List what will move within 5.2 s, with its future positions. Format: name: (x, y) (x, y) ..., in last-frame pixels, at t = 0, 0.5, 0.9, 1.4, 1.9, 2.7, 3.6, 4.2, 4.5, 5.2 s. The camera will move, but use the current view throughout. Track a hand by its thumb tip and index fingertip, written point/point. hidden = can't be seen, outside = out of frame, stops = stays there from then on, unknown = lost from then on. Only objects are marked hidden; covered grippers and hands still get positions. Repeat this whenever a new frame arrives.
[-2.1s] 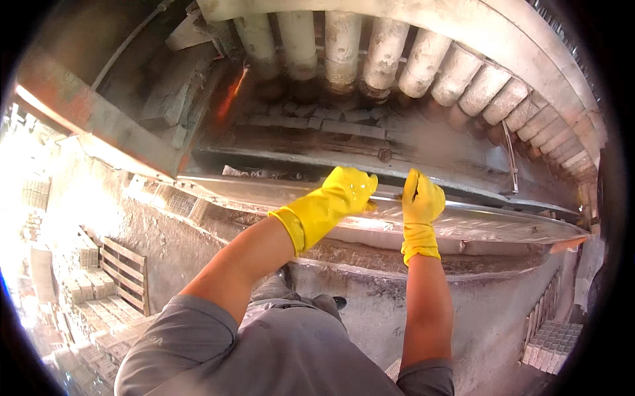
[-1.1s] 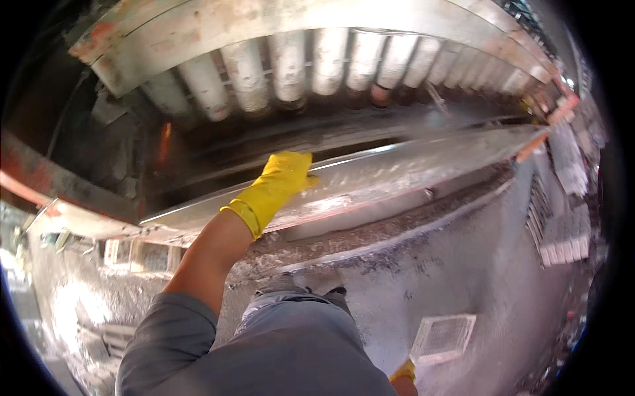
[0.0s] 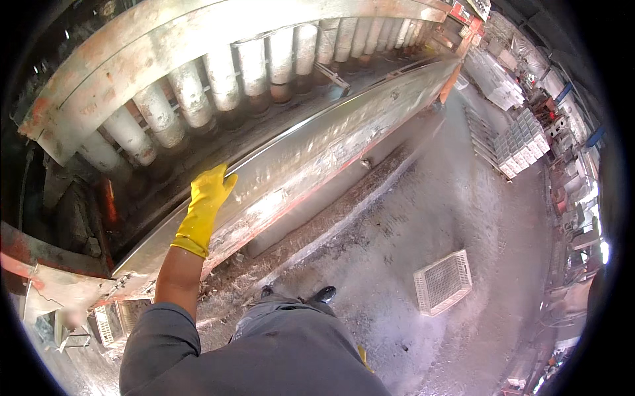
left hand: (235, 178)/(223, 167) (224, 187)/(209, 175) (220, 189)/(204, 171) (309, 138)/(305, 117) (360, 112)/(358, 95) (384, 110)/(377, 100) (446, 127)/(442, 125) (423, 126)/(419, 127) (447, 125)/(443, 126) (457, 92)/(454, 92)
right hand: (347, 349)/(348, 347) (393, 320)/(390, 322) (372, 338)/(373, 339) (411, 305)/(413, 308) (418, 286)/(420, 287) (454, 201)/(452, 205) (463, 198)/(462, 203) (480, 180)/(479, 184) (484, 140)/(484, 143) (480, 137)/(480, 142)

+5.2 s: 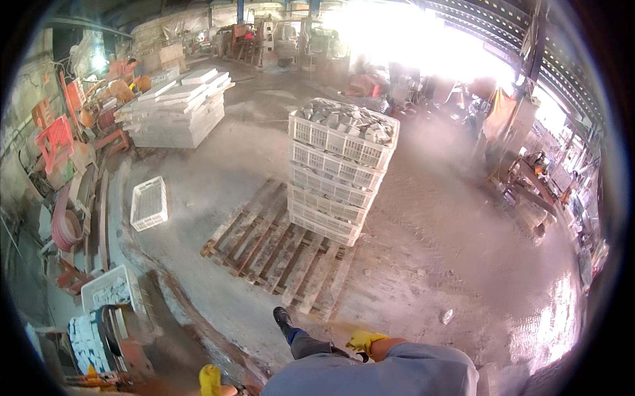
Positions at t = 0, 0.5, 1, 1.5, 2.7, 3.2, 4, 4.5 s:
dark handheld air blower with long nozzle: hidden hidden hidden hidden hidden hidden (77, 279) (93, 268)
left hand: (218, 362)/(212, 359) (198, 347)/(193, 348) (158, 362)/(151, 369) (91, 379)/(87, 389) (108, 388)/outside (107, 385)/outside (104, 390)/outside (111, 390)/outside
right hand: (344, 346)/(349, 345) (274, 268)/(279, 268) (242, 275)/(243, 274) (206, 254)/(213, 257) unknown

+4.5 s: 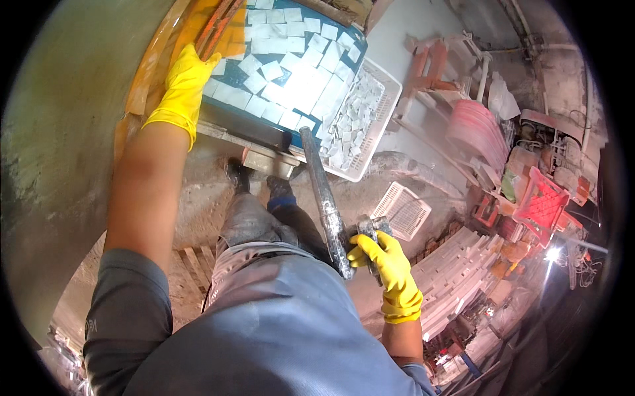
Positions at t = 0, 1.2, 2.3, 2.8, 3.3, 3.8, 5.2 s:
dark handheld air blower with long nozzle: (345, 241) (341, 233) (336, 240) (332, 240) (323, 235) (328, 228) (334, 161)
left hand: (216, 55)/(195, 45) (213, 55)/(190, 47) (216, 50)/(196, 43) (215, 48)/(195, 44) (211, 48)/(189, 43) (205, 54)/(184, 50) (186, 58)/(166, 55)
right hand: (361, 239)/(356, 243) (349, 225)/(352, 234) (345, 231)/(350, 239) (342, 231)/(347, 238) (336, 227)/(341, 233) (335, 230)/(338, 236) (341, 153)/(339, 168)

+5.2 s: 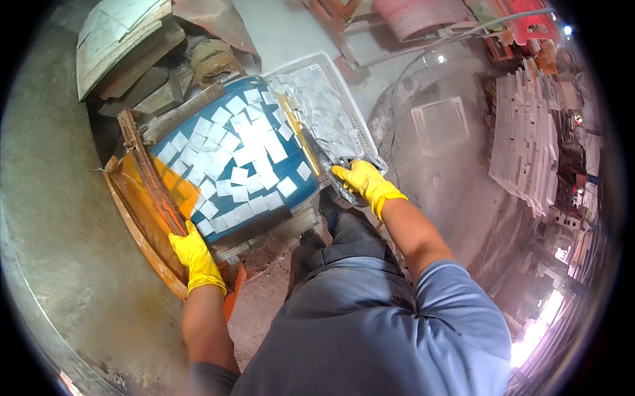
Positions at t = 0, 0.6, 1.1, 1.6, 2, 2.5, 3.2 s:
dark handheld air blower with long nozzle: (337, 176) (319, 137) (347, 127) (88, 32) (60, 54) hidden hidden
right hand: (335, 169)/(346, 175) (321, 118)/(324, 133) (361, 110)/(366, 103) outside/(100, 1) (82, 40)/(85, 36) (312, 174)/(320, 168) (290, 176)/(308, 171)

